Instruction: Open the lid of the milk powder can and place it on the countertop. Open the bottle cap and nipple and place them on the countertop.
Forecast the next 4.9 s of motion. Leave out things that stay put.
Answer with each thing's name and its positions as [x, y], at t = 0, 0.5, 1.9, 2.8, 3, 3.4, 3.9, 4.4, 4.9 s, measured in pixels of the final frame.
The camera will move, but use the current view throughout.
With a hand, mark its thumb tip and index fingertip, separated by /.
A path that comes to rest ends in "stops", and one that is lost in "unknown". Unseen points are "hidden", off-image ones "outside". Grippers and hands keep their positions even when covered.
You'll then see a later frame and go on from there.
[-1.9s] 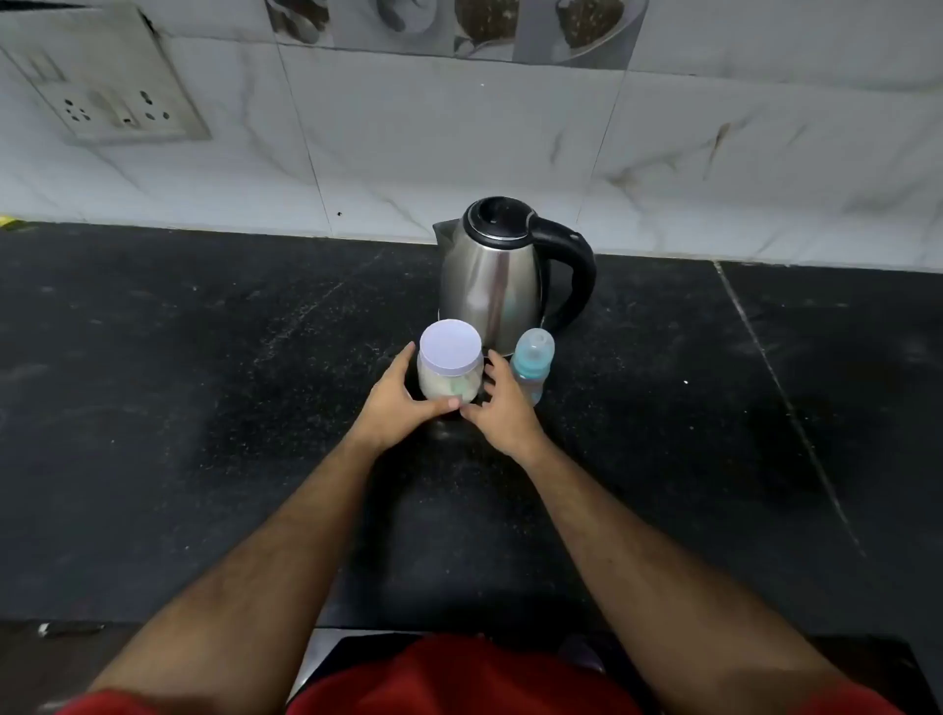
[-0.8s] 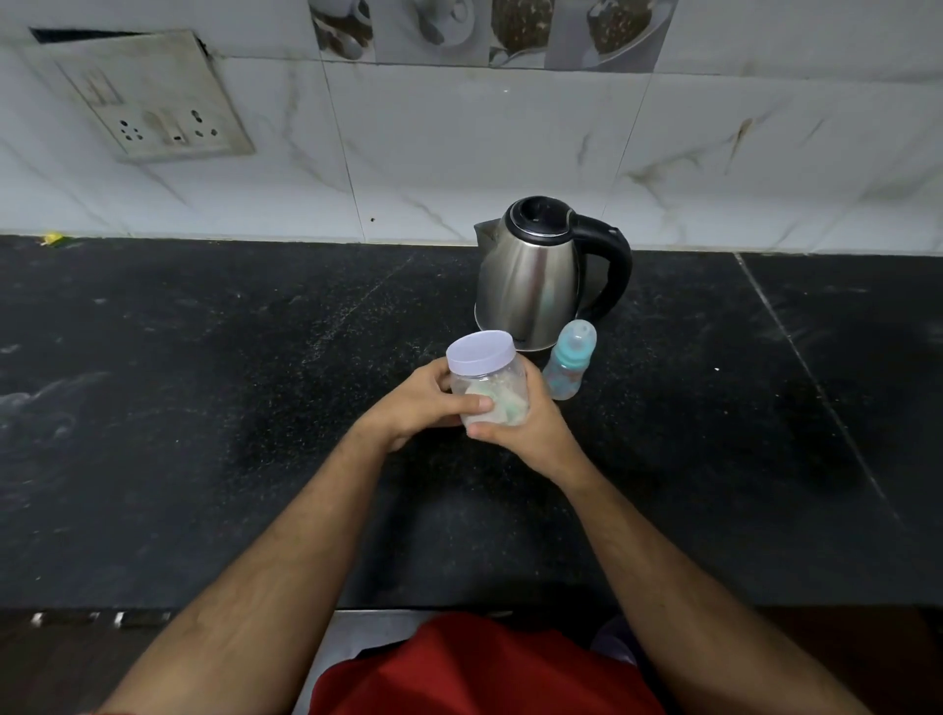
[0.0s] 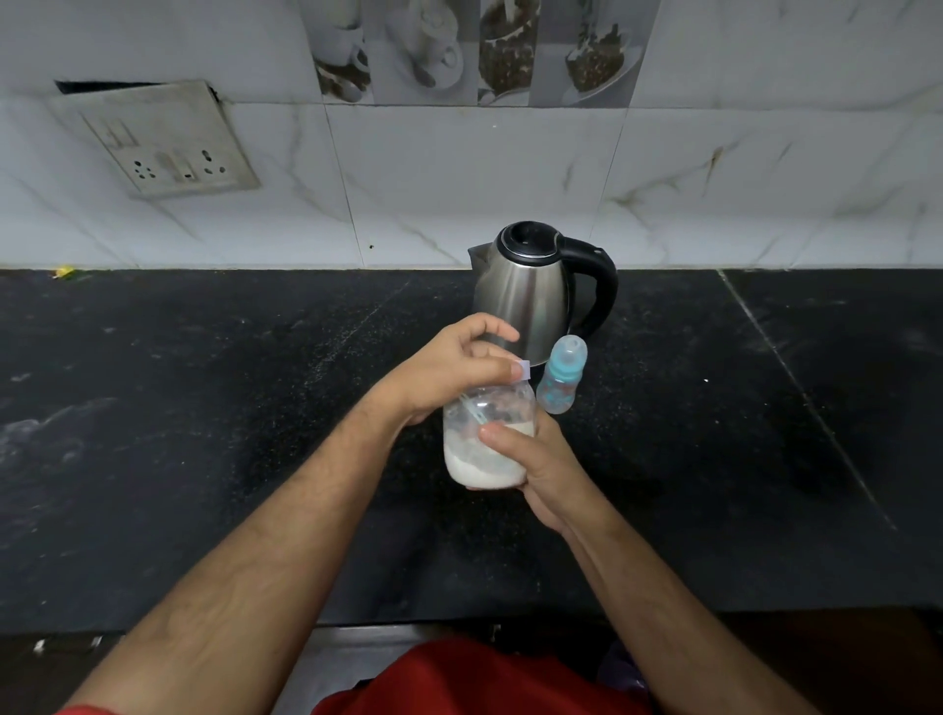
clear milk powder jar: [488, 435] [484, 443] [493, 417] [490, 421] [490, 428] [484, 419] [484, 419] [484, 416] [446, 409]
lavender jar lid: [501, 369] [497, 373] [491, 365] [483, 369] [487, 373] [440, 358] [366, 418] [362, 421] [357, 422]
small mint green scoop: hidden hidden hidden hidden hidden [476, 407] [473, 401] [473, 400] [438, 397]
left hand: [519, 373]/[516, 343] [517, 380]/[486, 351] [478, 399]/[463, 324] [496, 396]/[465, 322] [523, 402]/[503, 338] [461, 349]/[462, 350] [369, 426]/[355, 416] [367, 427]/[333, 426] [414, 426]/[413, 409]
right hand: [476, 427]/[473, 390] [471, 442]/[479, 396] [464, 442]/[505, 378] [462, 448]/[500, 379] [450, 449]/[490, 382] [458, 462]/[493, 396] [461, 456]/[493, 399] [461, 454]/[495, 395] [423, 448]/[452, 391]

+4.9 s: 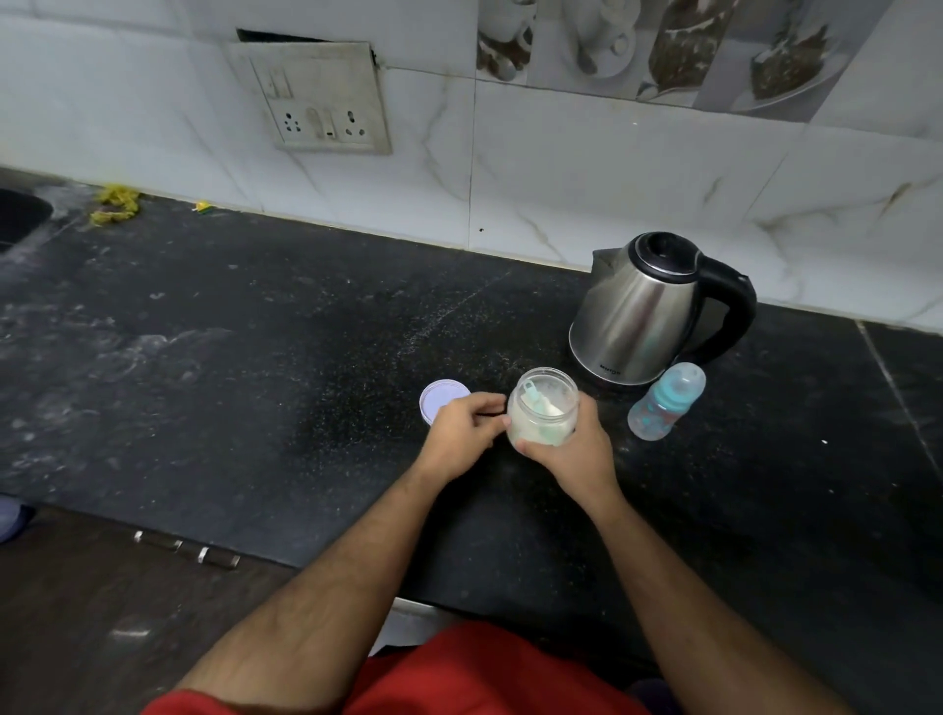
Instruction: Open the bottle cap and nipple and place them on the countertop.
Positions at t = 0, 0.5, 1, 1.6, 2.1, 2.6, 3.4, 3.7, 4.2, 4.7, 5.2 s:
clear milk powder jar: [542, 411] [512, 398] stops
clear baby bottle: [656, 416] [656, 416] [656, 416] [655, 417] [658, 446] [688, 489] [750, 512] [760, 512] [743, 502] [743, 491] [740, 486]
clear dome bottle cap: [684, 382] [684, 382] [684, 382] [686, 382] [689, 406] [731, 434] [702, 426] [695, 432] [724, 439] stops
bottle nipple with turquoise ring: [673, 397] [673, 397] [673, 397] [676, 396] [682, 425] [719, 455] [791, 470] [801, 472] [781, 458] [795, 422] [783, 428]
small mint green scoop: [536, 398] [508, 389] stops
left hand: [505, 421]/[505, 403] [483, 416]/[487, 391] [517, 464]/[521, 453] [649, 416]/[634, 384] [686, 426]/[663, 377] [718, 446]/[705, 414] [698, 441]/[686, 404] [689, 449]/[676, 406] [724, 416]/[705, 403] [813, 442]/[822, 451] [807, 448]/[822, 453]
right hand: [512, 446]/[552, 395] [485, 431]/[529, 389] [557, 456]/[586, 425] [650, 431]/[687, 398] [646, 444]/[665, 420] [676, 482]/[690, 448] [737, 499]/[768, 476] [746, 503]/[780, 476] [731, 493]/[758, 461] [742, 477]/[718, 454] [720, 489]/[725, 459]

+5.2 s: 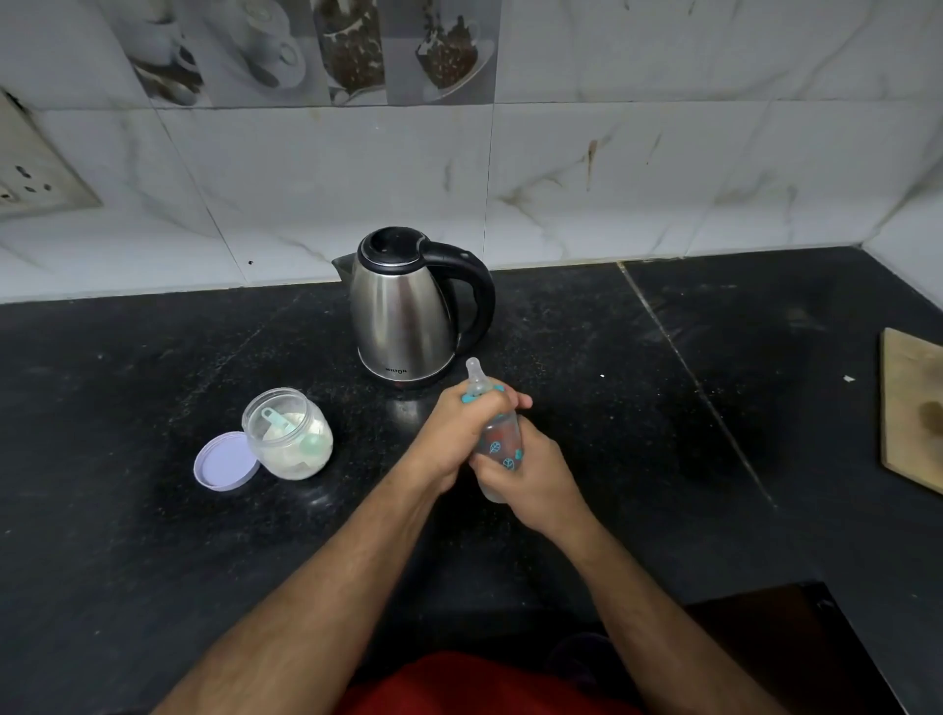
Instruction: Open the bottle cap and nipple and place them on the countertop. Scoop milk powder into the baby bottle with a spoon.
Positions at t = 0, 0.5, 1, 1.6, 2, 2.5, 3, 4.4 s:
clear baby bottle: [500, 447] [502, 435] [496, 448] [502, 434] [478, 447] [484, 442] [496, 444] [492, 455]
bottle nipple with turquoise ring: [480, 388] [487, 387] [487, 389] [489, 387] [456, 396] [468, 397] [429, 392] [426, 415]
left hand: [517, 397]/[526, 398] [515, 373]/[518, 392] [490, 388]/[503, 380] [470, 389]/[493, 376] [494, 405]/[484, 358] [476, 411]/[479, 383] [436, 407]/[431, 372] [424, 458]/[432, 439]
right hand: [469, 459]/[477, 427] [475, 450]/[493, 430] [469, 448]/[476, 435] [474, 442]/[501, 421] [447, 463]/[467, 426] [453, 459]/[479, 418] [469, 465]/[496, 429] [470, 478]/[489, 437]

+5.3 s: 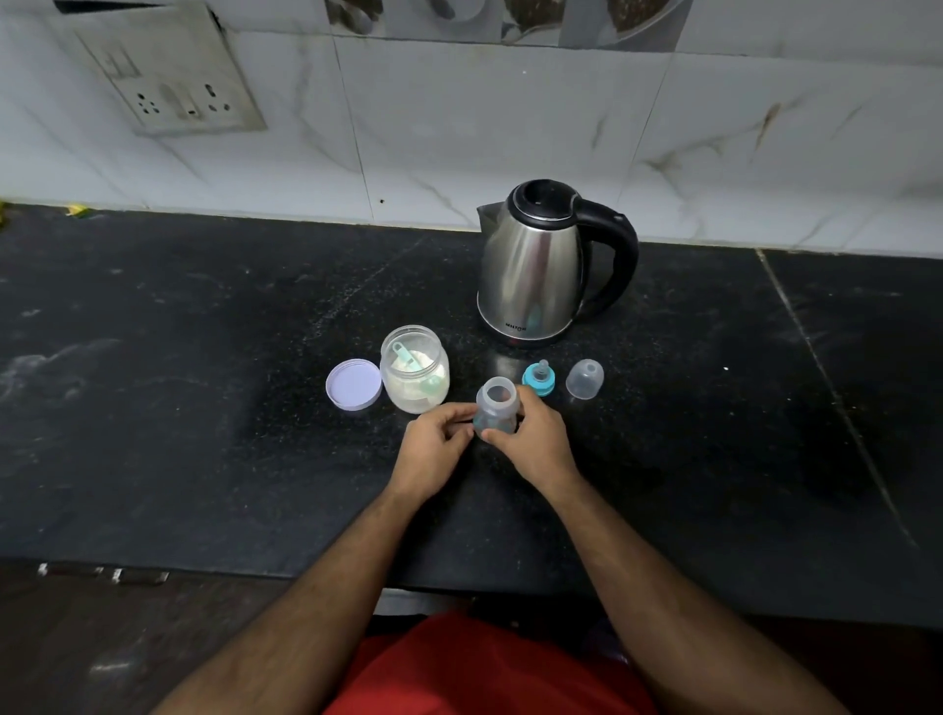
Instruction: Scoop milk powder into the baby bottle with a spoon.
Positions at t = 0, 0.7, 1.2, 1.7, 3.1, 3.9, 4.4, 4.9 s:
small mint green scoop: [408, 358] [405, 359] [406, 359] [420, 380] [429, 382] [435, 376] [448, 370] [458, 348]
left hand: [467, 434]/[476, 410] [429, 400]/[373, 359] [441, 389]/[410, 341] [422, 417]/[426, 345] [422, 418]/[434, 342] [425, 417]/[428, 340] [427, 413]/[419, 335] [428, 405]/[411, 343]
right hand: [481, 438]/[496, 400] [494, 414]/[502, 403] [443, 368]/[447, 366] [428, 368]/[411, 366] [448, 369]/[436, 350] [463, 361]/[457, 370] [479, 358]/[470, 362] [494, 342]/[484, 344]

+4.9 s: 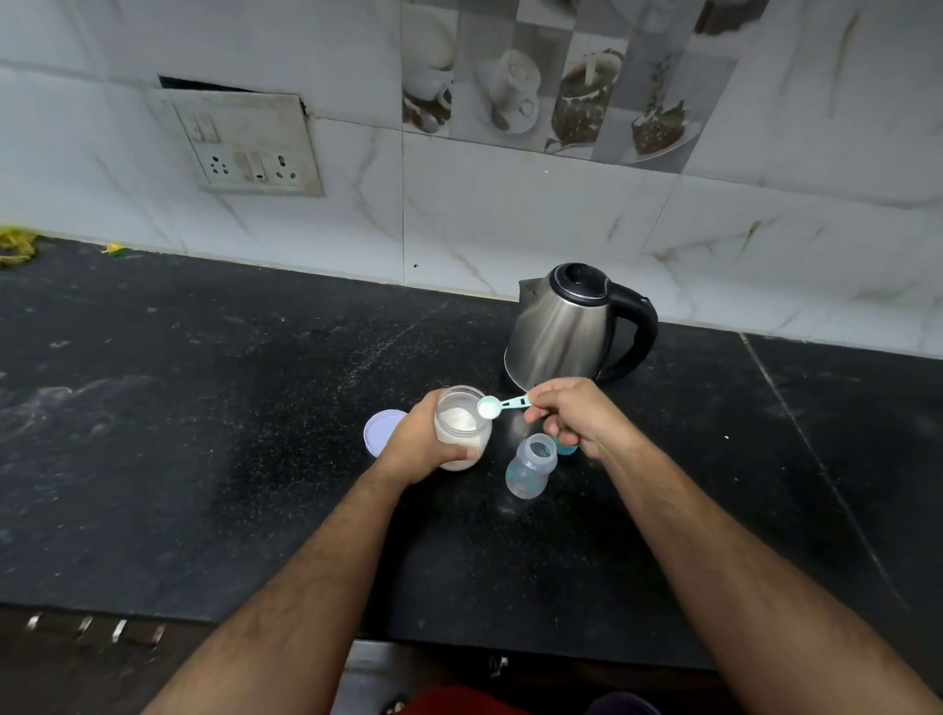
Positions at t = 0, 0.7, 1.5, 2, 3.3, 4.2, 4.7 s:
clear milk powder jar: [461, 427] [463, 426] [463, 426] [463, 426] [459, 428] [434, 421] [433, 421]
small mint green scoop: [502, 405] [561, 438] [550, 451] [553, 445] [468, 417] [438, 412] [438, 413]
left hand: [471, 457]/[457, 397] [515, 492]/[506, 459] [542, 479]/[535, 438] [543, 480]/[535, 432] [459, 450]/[441, 411] [428, 444]/[420, 402] [497, 486]/[485, 455]
right hand: [537, 401]/[529, 402] [593, 442]/[583, 441] [577, 474]/[569, 461] [581, 465]/[575, 450] [479, 393]/[470, 403] [475, 403]/[465, 414] [552, 399]/[538, 402]

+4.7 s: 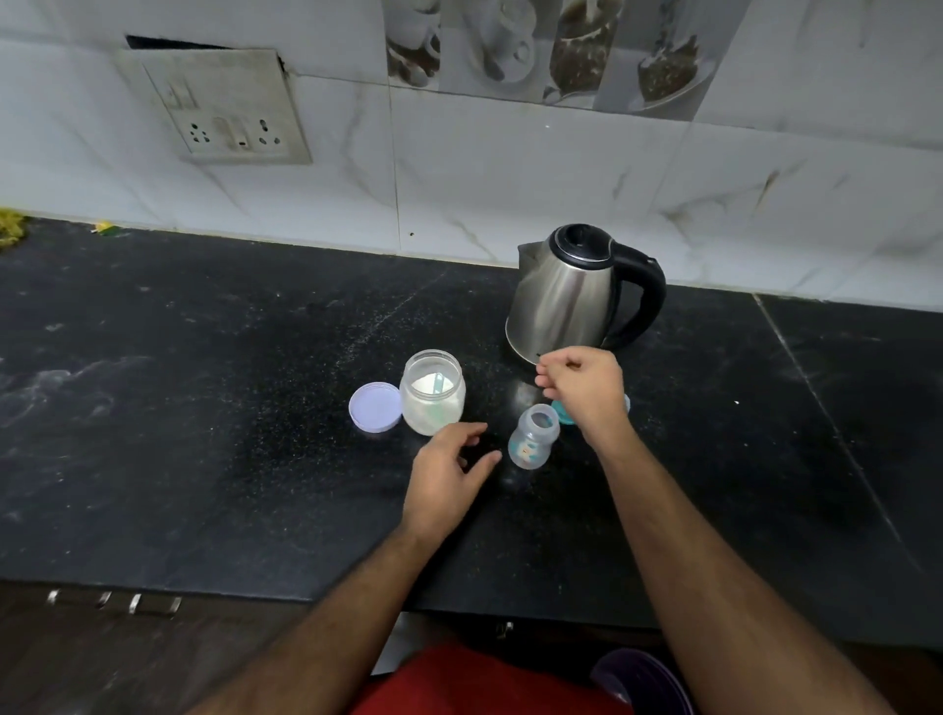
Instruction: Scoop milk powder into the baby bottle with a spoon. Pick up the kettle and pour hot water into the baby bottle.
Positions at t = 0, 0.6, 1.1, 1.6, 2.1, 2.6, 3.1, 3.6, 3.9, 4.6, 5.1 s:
clear baby bottle: [533, 438] [540, 420] [537, 385] [530, 376] [530, 384] [537, 413] [543, 436] [548, 437] [549, 436] [543, 432] [541, 433]
steel kettle with black handle: [569, 295] [569, 295] [569, 295] [570, 296] [583, 279] [651, 312] [694, 410] [699, 426] [703, 420] [714, 411] [719, 408]
left hand: [497, 457]/[485, 427] [561, 439]/[538, 402] [557, 400]/[533, 367] [547, 390]/[525, 358] [548, 400]/[526, 367] [554, 430]/[535, 391] [557, 455]/[545, 412] [562, 458]/[550, 415] [560, 457]/[553, 413] [556, 454]/[545, 409] [553, 455]/[543, 411]
right hand: [553, 367]/[538, 372] [615, 375]/[610, 365] [624, 314]/[647, 288] [624, 297]/[628, 290] [641, 274]/[649, 270] [732, 285]/[742, 284] [762, 366]/[756, 347] [727, 372]/[746, 375] [719, 363]/[733, 364] [729, 350]/[748, 353] [735, 345]/[755, 348]

